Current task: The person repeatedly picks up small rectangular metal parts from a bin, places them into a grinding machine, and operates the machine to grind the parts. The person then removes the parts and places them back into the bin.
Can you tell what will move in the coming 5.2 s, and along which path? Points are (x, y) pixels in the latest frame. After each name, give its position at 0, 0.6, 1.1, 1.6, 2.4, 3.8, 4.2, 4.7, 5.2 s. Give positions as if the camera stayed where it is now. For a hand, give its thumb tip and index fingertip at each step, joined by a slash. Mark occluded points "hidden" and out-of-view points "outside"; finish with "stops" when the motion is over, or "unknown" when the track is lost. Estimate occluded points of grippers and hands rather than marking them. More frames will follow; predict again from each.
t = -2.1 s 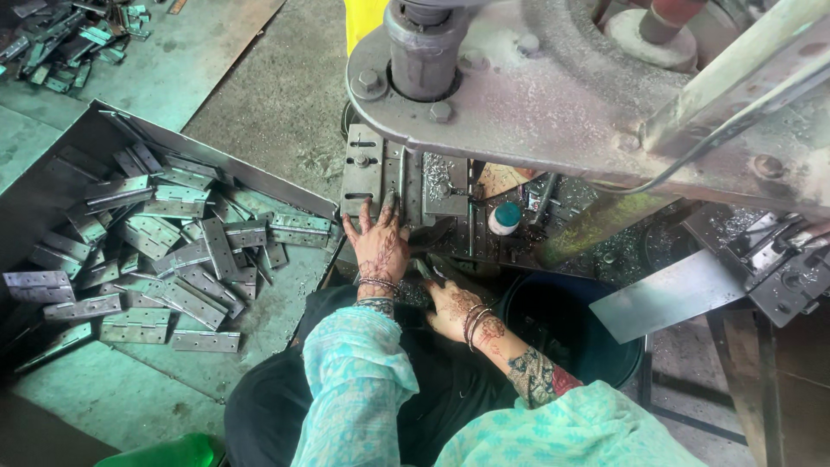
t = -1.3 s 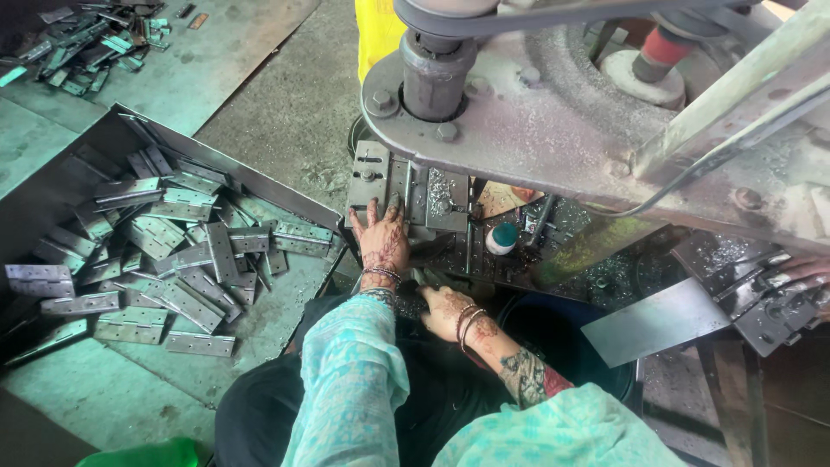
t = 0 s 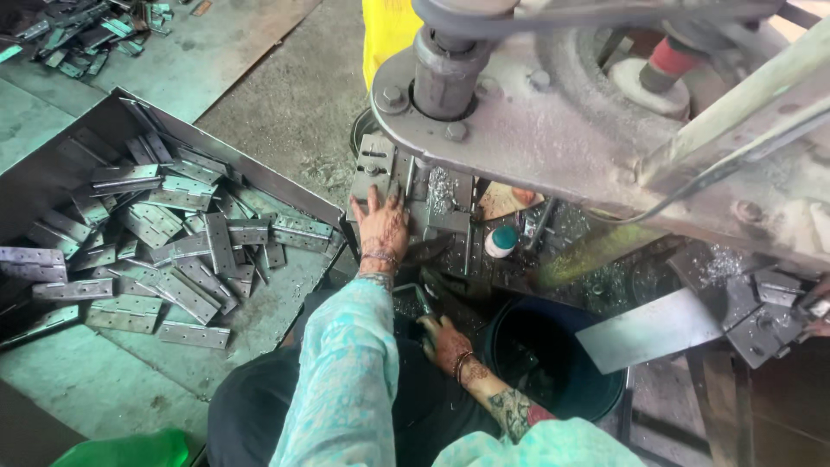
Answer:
steel hinge with holes: (410, 180) (411, 185) (406, 183) (405, 211) (438, 225) (401, 193) (400, 188) (400, 179) (402, 174)
metal machine lever handle: (425, 306) (422, 316) (419, 284) (420, 290) (417, 290) (421, 304) (421, 287) (419, 285) (419, 302)
left hand: (403, 213)/(402, 194) (401, 209)/(403, 183) (402, 229)/(398, 207) (391, 247)/(398, 222) (394, 224)/(392, 208) (399, 239)/(397, 220) (400, 222)/(399, 206) (408, 225)/(402, 205) (411, 225)/(405, 202)
right hand: (425, 345)/(420, 318) (421, 348)/(415, 328) (422, 317)/(416, 295) (422, 322)/(419, 294) (461, 240)/(470, 219) (420, 351)/(427, 307) (427, 337)/(428, 298) (426, 326)/(424, 290) (426, 353)/(421, 324)

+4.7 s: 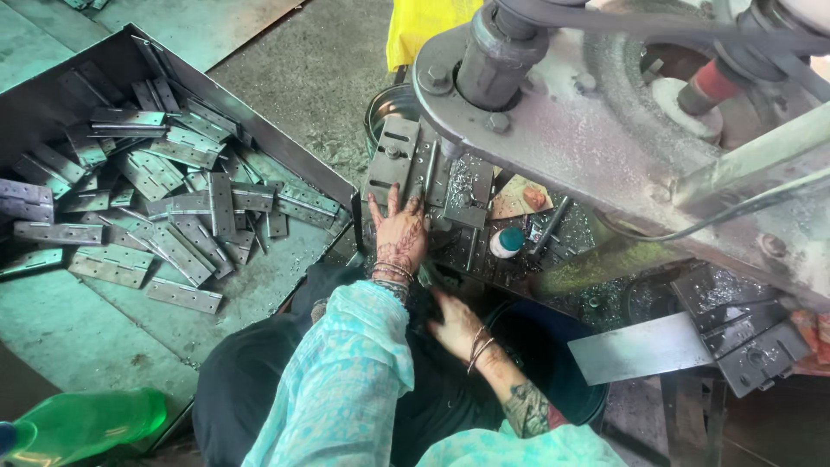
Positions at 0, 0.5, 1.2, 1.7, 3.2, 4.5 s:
steel hinge with holes: (428, 173) (430, 168) (440, 163) (412, 160) (412, 160) hidden
steel hinge with holes: (220, 205) (220, 205) (220, 205) (220, 205) (218, 216) (414, 216)
metal machine lever handle: (428, 282) (423, 298) (429, 307) (415, 291) (412, 284) (424, 281)
left hand: (426, 220)/(422, 199) (429, 220)/(425, 197) (434, 203)/(430, 183) (261, 230)/(258, 227) (223, 236)/(197, 233) (395, 254)/(394, 224)
right hand: (429, 323)/(431, 286) (423, 350)/(421, 320) (430, 350)/(426, 320) (420, 314)/(419, 290) stops

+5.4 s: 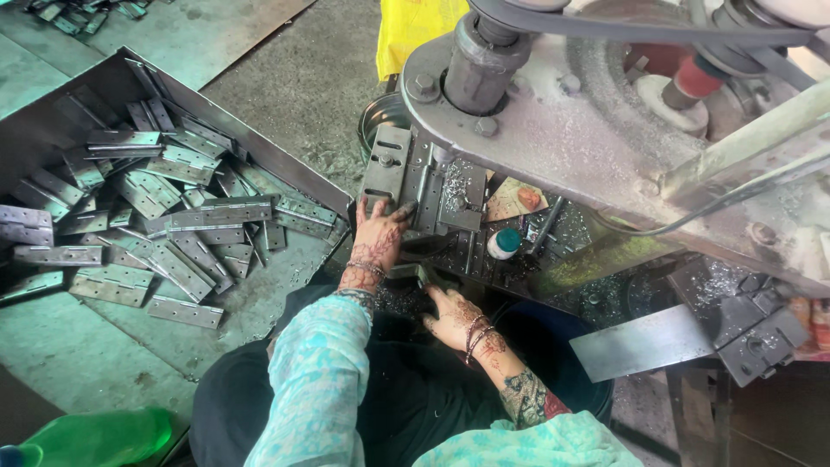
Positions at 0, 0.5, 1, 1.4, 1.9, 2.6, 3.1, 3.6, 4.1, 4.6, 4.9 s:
steel hinge with holes: (421, 198) (419, 194) (424, 183) (422, 187) (424, 177) (424, 170) (421, 172) (422, 160) (420, 169) (420, 211) (425, 219)
metal machine lever handle: (425, 279) (422, 281) (427, 291) (423, 288) (425, 298) (423, 297) (421, 289) (422, 297) (423, 283) stops
left hand: (399, 231)/(411, 222) (416, 233)/(415, 214) (406, 231)/(413, 214) (407, 227)/(408, 214) (412, 217)/(412, 199) (412, 209)/(414, 191) (413, 201)/(414, 180) (412, 188)/(412, 176) (415, 222)/(407, 211) (404, 251)/(405, 240) (409, 248)/(413, 231)
right hand: (424, 319)/(428, 287) (423, 321)/(426, 288) (430, 342)/(425, 306) (428, 334)/(426, 297) (421, 347)/(418, 320) (420, 343)/(415, 317) (425, 327)/(421, 303) (419, 340)/(414, 319) (427, 311)/(423, 290) (427, 314)/(427, 287) (428, 311)/(432, 274)

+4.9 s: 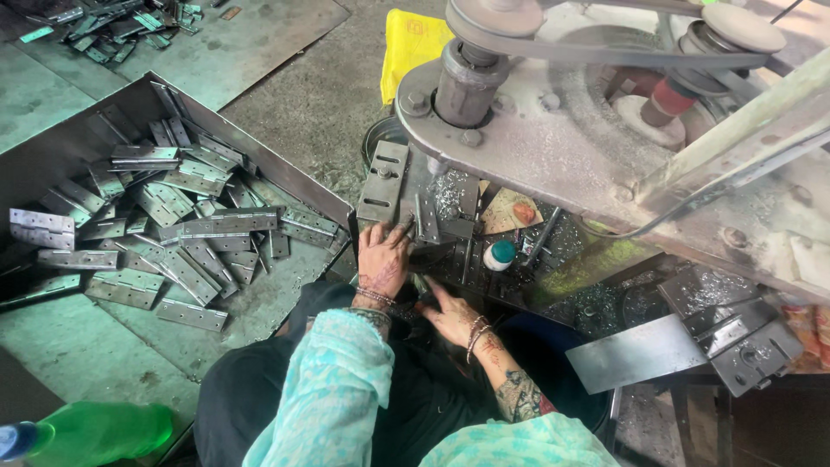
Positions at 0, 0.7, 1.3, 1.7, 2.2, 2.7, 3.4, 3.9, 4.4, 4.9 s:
steel hinge with holes: (420, 218) (446, 229) (418, 220) (410, 205) (420, 202) (421, 185) (420, 183) (420, 176) (422, 171) (430, 163)
metal machine lever handle: (420, 284) (422, 288) (420, 281) (418, 277) (426, 307) (425, 304) (421, 307) (422, 294) (422, 289) (432, 298)
left hand: (407, 248)/(411, 232) (400, 227)/(392, 204) (392, 246)/(395, 218) (408, 247)/(407, 222) (402, 236)/(411, 219) (408, 216)/(413, 200) (408, 213)/(416, 196) (409, 196)/(414, 178) (404, 206)/(403, 188) (411, 199)/(413, 179)
right hand: (424, 310)/(430, 276) (475, 247)/(486, 235) (423, 260)/(418, 241) (416, 295)/(424, 260) (420, 343)/(432, 302) (422, 346)/(431, 302) (414, 349)/(421, 308) (424, 333)/(423, 298) (429, 327)/(428, 297) (428, 341)/(424, 317)

